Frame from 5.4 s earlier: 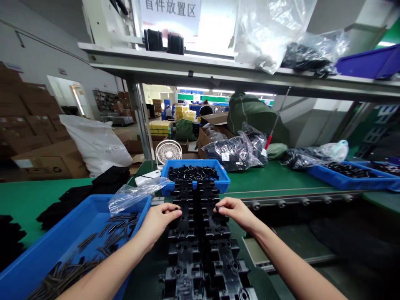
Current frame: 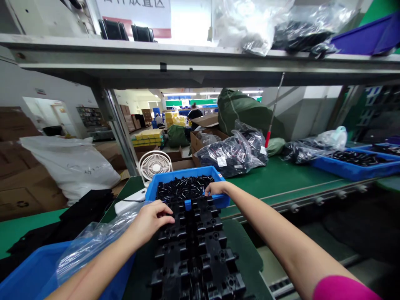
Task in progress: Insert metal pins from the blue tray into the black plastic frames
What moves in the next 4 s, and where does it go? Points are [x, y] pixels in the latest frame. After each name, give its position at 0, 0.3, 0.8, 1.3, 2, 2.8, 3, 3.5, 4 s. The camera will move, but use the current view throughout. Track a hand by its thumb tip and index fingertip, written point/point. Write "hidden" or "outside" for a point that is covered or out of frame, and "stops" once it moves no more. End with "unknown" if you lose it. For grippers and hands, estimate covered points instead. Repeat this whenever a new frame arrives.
clear plastic bag: [94, 242] [94, 242] [94, 242] [94, 242] [114, 229] [94, 244] stops
left hand: [175, 219]/[174, 218] [168, 192]/[168, 193] [177, 192]/[175, 193] unknown
right hand: [203, 195]/[205, 195] [207, 187]/[202, 185] [202, 201]/[204, 198] [200, 203]/[199, 199] [165, 203]/[165, 207] [134, 238]/[140, 228] [103, 276]/[109, 268] outside outside

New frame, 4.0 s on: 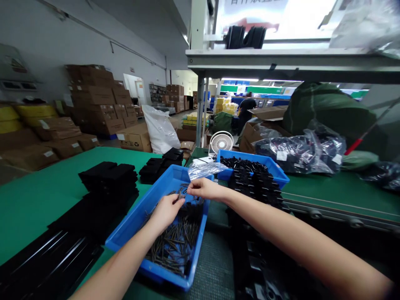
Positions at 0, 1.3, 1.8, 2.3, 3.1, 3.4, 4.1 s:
bunch of metal pins: [180, 196] hidden hidden hidden outside outside [205, 290]
right hand: [187, 193]/[189, 195] outside outside outside outside outside outside

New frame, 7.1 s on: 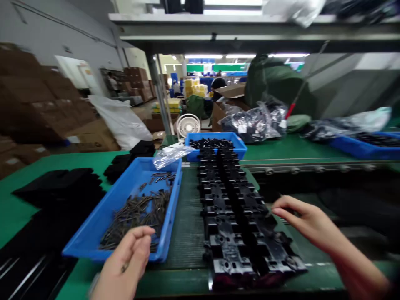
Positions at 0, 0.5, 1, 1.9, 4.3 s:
bunch of metal pins: hidden hidden hidden [131, 208] [192, 238]

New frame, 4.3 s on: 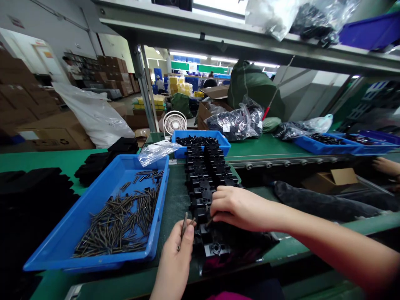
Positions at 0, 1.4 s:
bunch of metal pins: [184, 229] [157, 232]
left hand: [192, 227]/[194, 225] [162, 236]/[169, 228]
right hand: [214, 219]/[214, 221] [153, 206]/[156, 200]

